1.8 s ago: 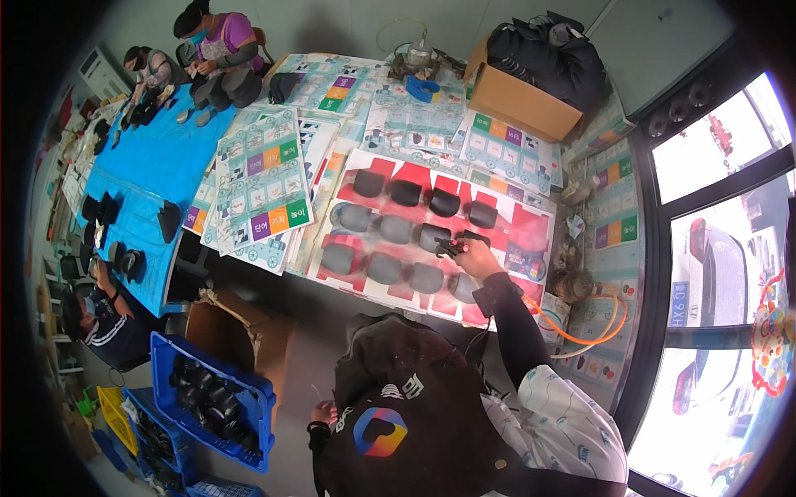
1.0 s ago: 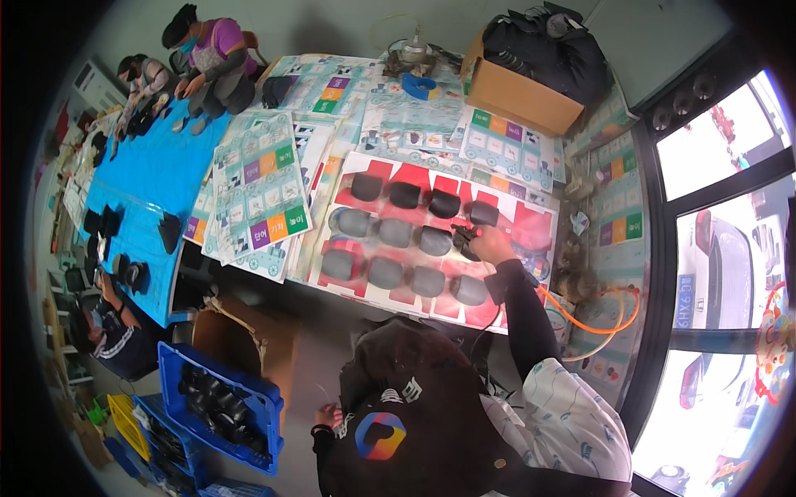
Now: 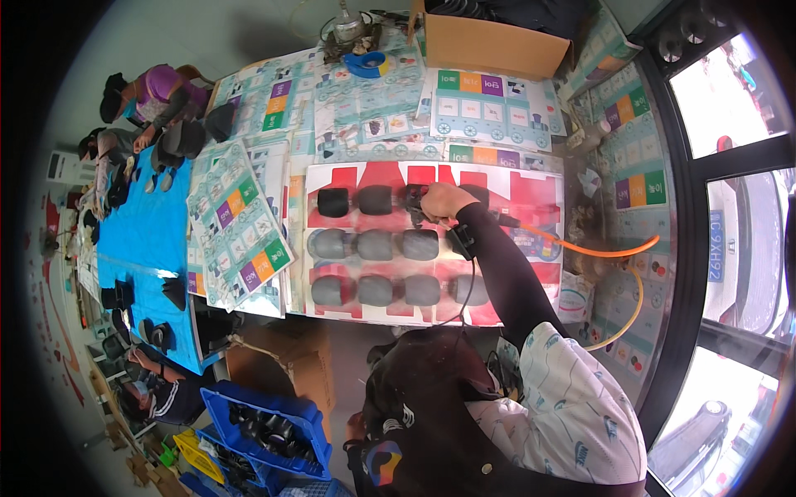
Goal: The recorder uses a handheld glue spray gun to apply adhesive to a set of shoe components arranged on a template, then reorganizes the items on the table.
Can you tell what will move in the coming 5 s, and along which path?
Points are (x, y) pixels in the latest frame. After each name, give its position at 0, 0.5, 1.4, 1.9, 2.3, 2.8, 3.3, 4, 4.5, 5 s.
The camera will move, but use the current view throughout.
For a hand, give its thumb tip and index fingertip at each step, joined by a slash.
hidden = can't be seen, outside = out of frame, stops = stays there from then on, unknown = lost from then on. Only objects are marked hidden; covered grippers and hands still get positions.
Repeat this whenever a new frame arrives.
black glue spray gun with orange hose: (417, 204) (419, 201) (421, 202) (434, 210) (439, 207) (441, 209) (438, 211) (418, 206) (415, 215) (469, 205)
thin pale stick: hidden hidden hidden hidden hidden hidden hidden hidden (367, 392) (350, 410)
right hand: (434, 215)/(436, 215) (440, 208)/(444, 211) (442, 211)/(445, 212) (452, 212)/(453, 214) (456, 213)/(457, 215) (457, 215)/(461, 217) (456, 216)/(459, 218) (436, 216)/(440, 218) (434, 223)/(440, 225) (475, 235)/(476, 235)

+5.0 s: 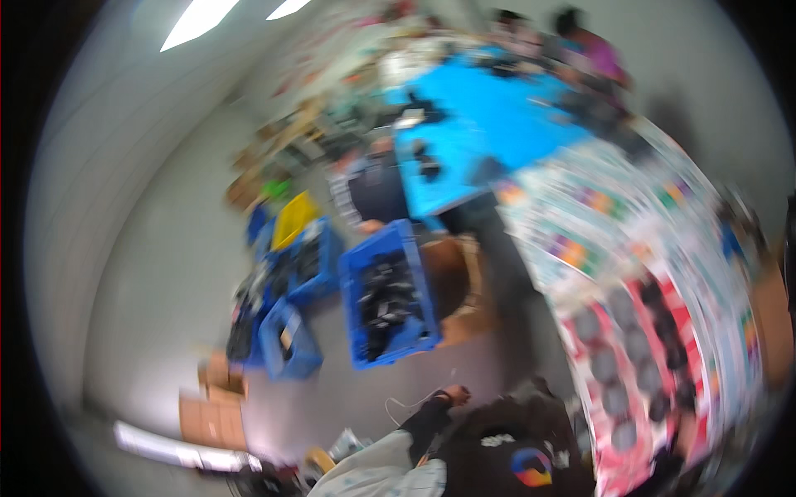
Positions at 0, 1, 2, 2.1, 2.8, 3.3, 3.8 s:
black glue spray gun with orange hose: (685, 400) (677, 406) (672, 446) (662, 442) (668, 440) (667, 445) (666, 448)
thin pale stick: (453, 375) hidden hidden hidden (461, 393) (463, 391) (466, 387)
left hand: (473, 395)/(473, 396) (193, 473)/(202, 483) (459, 360)/(463, 358) (462, 375)/(460, 378) (464, 387)/(462, 393) (461, 406)/(461, 410) (468, 402)/(468, 405)
right hand: (665, 418)/(664, 419) (646, 404)/(645, 408) (667, 454)/(664, 454) (655, 451)/(657, 449) (666, 445)/(672, 438) (668, 449)/(670, 445) (665, 454)/(671, 449)

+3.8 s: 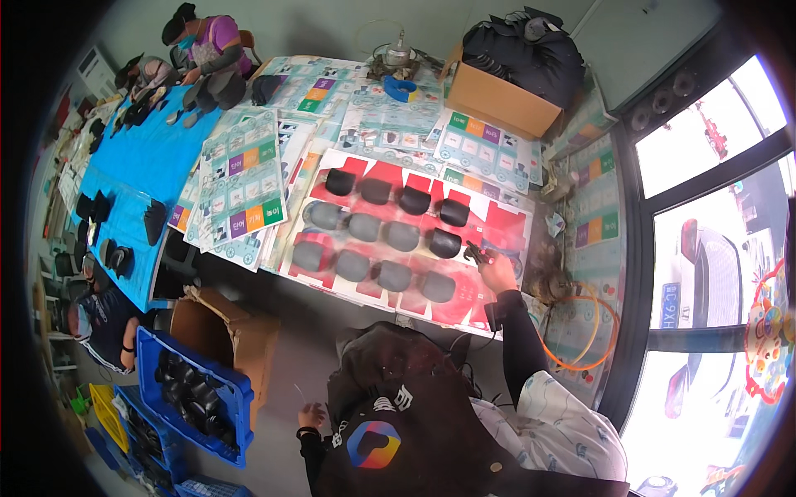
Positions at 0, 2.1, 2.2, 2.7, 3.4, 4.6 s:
black glue spray gun with orange hose: (476, 255) (457, 260) (460, 258) (463, 255) (458, 258) (458, 262)
right hand: (481, 258)/(482, 250) (464, 263)/(462, 255) (464, 264)/(462, 256) (466, 260)/(465, 251) (466, 263)/(463, 254) (463, 267)/(461, 258)

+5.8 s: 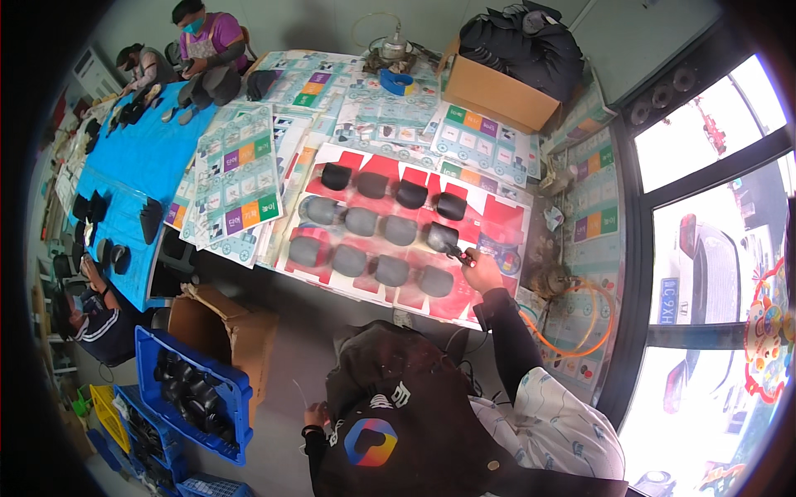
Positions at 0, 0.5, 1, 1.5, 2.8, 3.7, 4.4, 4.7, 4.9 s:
black glue spray gun with orange hose: (460, 255) (462, 259) (464, 255) (466, 227) (466, 209) (471, 219) (452, 226) (475, 234) (472, 223)
thin pale stick: (301, 393) (301, 394) (296, 395) (302, 393) (319, 372) (314, 376) (305, 383) (304, 382) (301, 388)
left hand: (323, 399)/(325, 402) (322, 397)/(324, 402) (314, 398)/(317, 403) (310, 400)/(312, 400) (314, 388)/(315, 389) stops
right hand: (466, 260)/(465, 254) (470, 263)/(469, 256) (473, 256)/(473, 250) (476, 234)/(476, 233) (476, 216)/(476, 216) (480, 226)/(481, 230) (464, 228)/(464, 229) (473, 237)/(474, 236) (480, 236)/(481, 232)

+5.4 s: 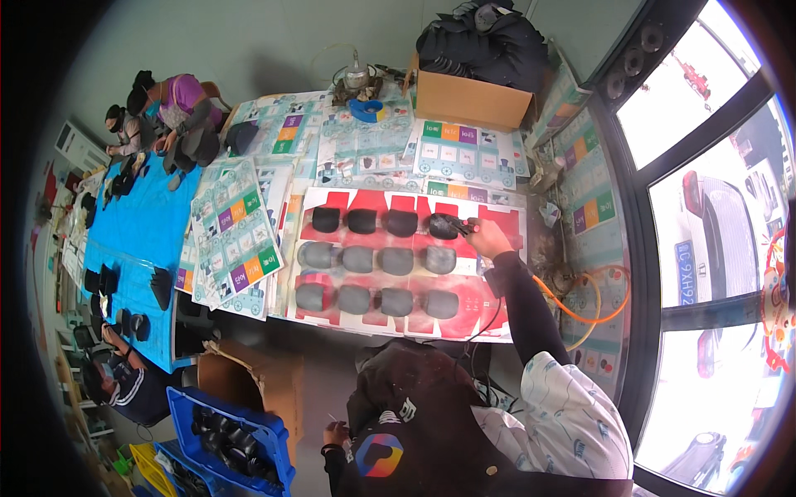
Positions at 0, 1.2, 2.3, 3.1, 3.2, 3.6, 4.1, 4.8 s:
black glue spray gun with orange hose: (461, 226) (456, 227) (464, 233) (469, 232) (471, 227) (459, 206) (445, 200) (456, 195)
thin pale stick: (332, 419) (337, 425) (336, 421) (336, 422) (335, 421) (341, 416) (344, 412) (346, 407)
left hand: (340, 419)/(345, 419) (354, 429)/(359, 431) (354, 425)/(355, 425) (355, 433)/(355, 429) (355, 434)/(355, 430) (354, 428)/(355, 423) (354, 432)/(354, 428) (354, 423)/(356, 423)
right hand: (469, 225)/(467, 225) (465, 228)/(461, 223) (469, 234)/(469, 231) (475, 230)/(473, 229) (475, 225)/(474, 226) (468, 208)/(468, 207) (457, 204)/(459, 208) (466, 201)/(469, 205)

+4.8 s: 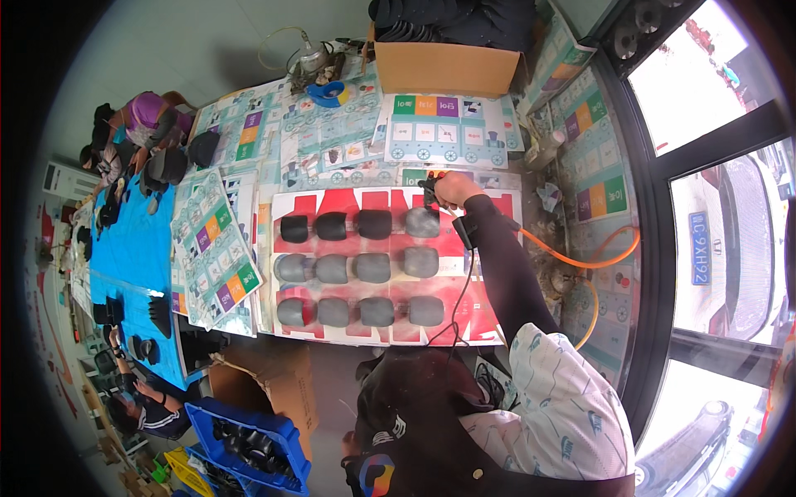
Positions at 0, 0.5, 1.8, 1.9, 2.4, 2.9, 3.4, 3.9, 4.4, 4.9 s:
black glue spray gun with orange hose: (430, 190) (444, 188) (427, 224) (440, 221) (386, 245) (384, 228) (399, 227) (389, 234) (384, 238) (396, 236)
thin pale stick: (347, 408) (347, 408) (342, 417) (339, 412) (326, 419) hidden hidden hidden hidden hidden
left hand: (356, 423)/(358, 422) (355, 428)/(357, 427) (353, 425)/(356, 427) (349, 423)/(351, 424) (319, 421)/(324, 420) (329, 424)/(329, 424) (306, 412)/(310, 410) (318, 418)/(322, 415) stops
right hand: (444, 196)/(447, 200) (453, 194)/(457, 199) (443, 225)/(447, 225) (447, 226)/(448, 221) (395, 258)/(394, 241) (387, 230)/(389, 222) (404, 230)/(409, 220) (392, 234)/(393, 224) (391, 240)/(389, 231) (405, 238)/(402, 230)

